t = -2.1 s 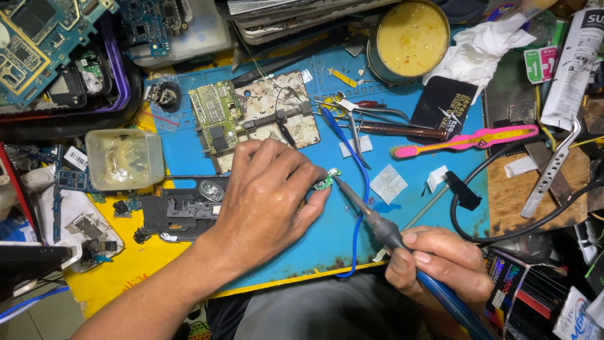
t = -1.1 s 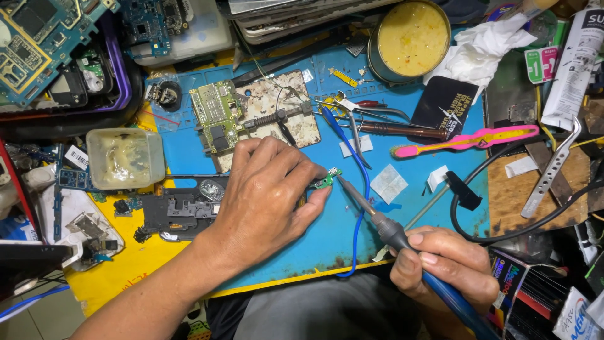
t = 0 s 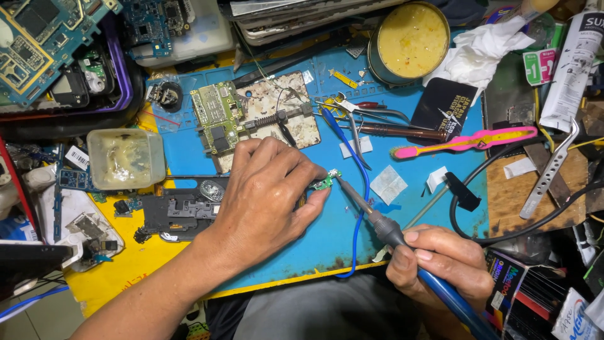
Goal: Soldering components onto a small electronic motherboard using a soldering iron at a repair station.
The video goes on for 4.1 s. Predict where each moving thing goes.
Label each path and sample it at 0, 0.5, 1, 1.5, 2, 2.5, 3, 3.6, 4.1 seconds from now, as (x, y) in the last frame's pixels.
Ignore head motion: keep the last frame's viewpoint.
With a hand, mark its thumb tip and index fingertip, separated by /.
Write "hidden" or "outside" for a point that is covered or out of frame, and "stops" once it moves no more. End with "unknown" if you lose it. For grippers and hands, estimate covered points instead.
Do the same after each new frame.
blue-handled soldering iron: (411, 256) (410, 257) (411, 256) (418, 264) (419, 260) (455, 266) (420, 234) outside outside
small green circuit board: (325, 181) (325, 182) (325, 181) (325, 182) (325, 180) (319, 178) (234, 127) (279, 145) (514, 137)
left hand: (328, 190)/(318, 177) (329, 189)/(316, 177) (329, 189)/(317, 177) (327, 191)/(316, 177) (329, 190)/(316, 176) (323, 187)/(313, 169) (239, 131)/(228, 118) (280, 152)/(272, 138) (501, 146)/(506, 126)
right hand: (395, 253)/(430, 256) (395, 256)/(429, 257) (395, 255)/(430, 257) (404, 257)/(436, 263) (409, 252)/(442, 259) (449, 258)/(476, 263) (398, 220)/(430, 226) outside outside

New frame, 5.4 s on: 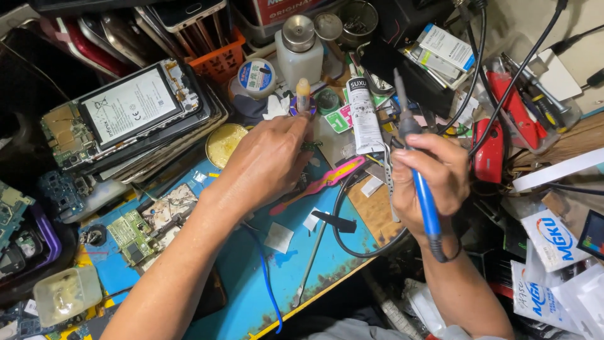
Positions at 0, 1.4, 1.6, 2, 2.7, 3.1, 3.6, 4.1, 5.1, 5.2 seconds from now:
blue-handled soldering iron: (418, 165) (391, 199) (385, 203) (379, 206) (381, 211) (377, 211) (375, 211) (376, 213) (390, 208) (391, 207)
small green circuit board: hidden (310, 218) (291, 228) (259, 231) stops
crumpled white tissue: (278, 109) (275, 132) stops
left hand: (304, 157)/(304, 134) (312, 221)/(307, 202) (290, 236)/(283, 223) (256, 240)/(254, 227) stops
right hand: (397, 150)/(397, 154) (367, 196)/(388, 191) (361, 199)/(379, 200) (358, 204)/(374, 207) (362, 209)/(373, 215) (356, 207)/(372, 214) (354, 207)/(367, 214) (355, 209)/(370, 215) (369, 201)/(389, 205) (368, 202)/(388, 203)

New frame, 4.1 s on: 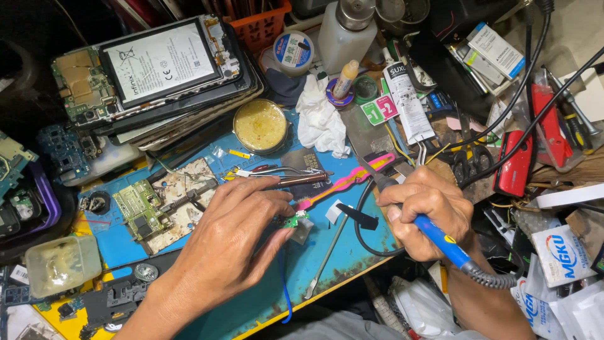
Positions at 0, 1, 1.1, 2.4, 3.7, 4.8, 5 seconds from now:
blue-handled soldering iron: (416, 216) (432, 212) (433, 212) (458, 194) (457, 181) (460, 172) (455, 171)
small green circuit board: (293, 221) (291, 221) (292, 221) (259, 225) (353, 135) (309, 212) (300, 219)
left hand: (292, 230)/(288, 214) (291, 229)/(287, 213) (291, 229)/(287, 213) (261, 235)/(252, 220) (353, 145)/(344, 131) (306, 223)/(304, 210) (299, 229)/(297, 216)
right hand: (393, 209)/(408, 217) (409, 203)/(431, 209) (407, 203)/(430, 207) (459, 189)/(475, 188) (436, 168)/(469, 171) (436, 159)/(465, 161) (429, 159)/(458, 161)

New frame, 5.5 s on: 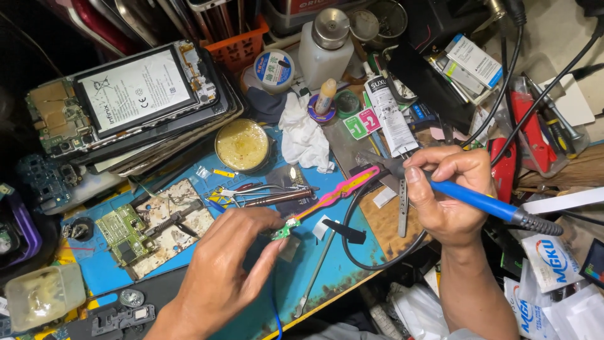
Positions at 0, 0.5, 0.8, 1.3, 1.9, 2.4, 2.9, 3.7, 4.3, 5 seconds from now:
blue-handled soldering iron: (436, 184) (462, 193) (472, 190) (430, 202) (412, 143) (400, 139) (399, 140) (438, 185) (421, 202) (408, 210)
small green circuit board: (282, 231) (358, 118) hidden hidden hidden hidden (306, 181) (265, 210) stops
crumpled white tissue: (304, 133) (301, 130) (300, 129) (289, 116) (299, 131) (303, 132) (300, 138) (294, 146) stops
left hand: (283, 243)/(278, 226) (358, 126)/(349, 110) (315, 165)/(307, 170) (314, 152)/(306, 144) (310, 179)/(305, 167) (318, 181)/(312, 175) (301, 195)/(301, 183) (262, 224)/(261, 211) (260, 218)/(263, 204) (261, 219)/(263, 205)
right hand: (413, 171)/(443, 172) (454, 177)/(481, 182) (463, 176)/(486, 182) (406, 182)/(427, 194) (391, 124)/(408, 137) (376, 121)/(394, 131) (379, 122)/(396, 132) (414, 185)/(449, 173) (396, 204)/(423, 195) (378, 204)/(404, 210)

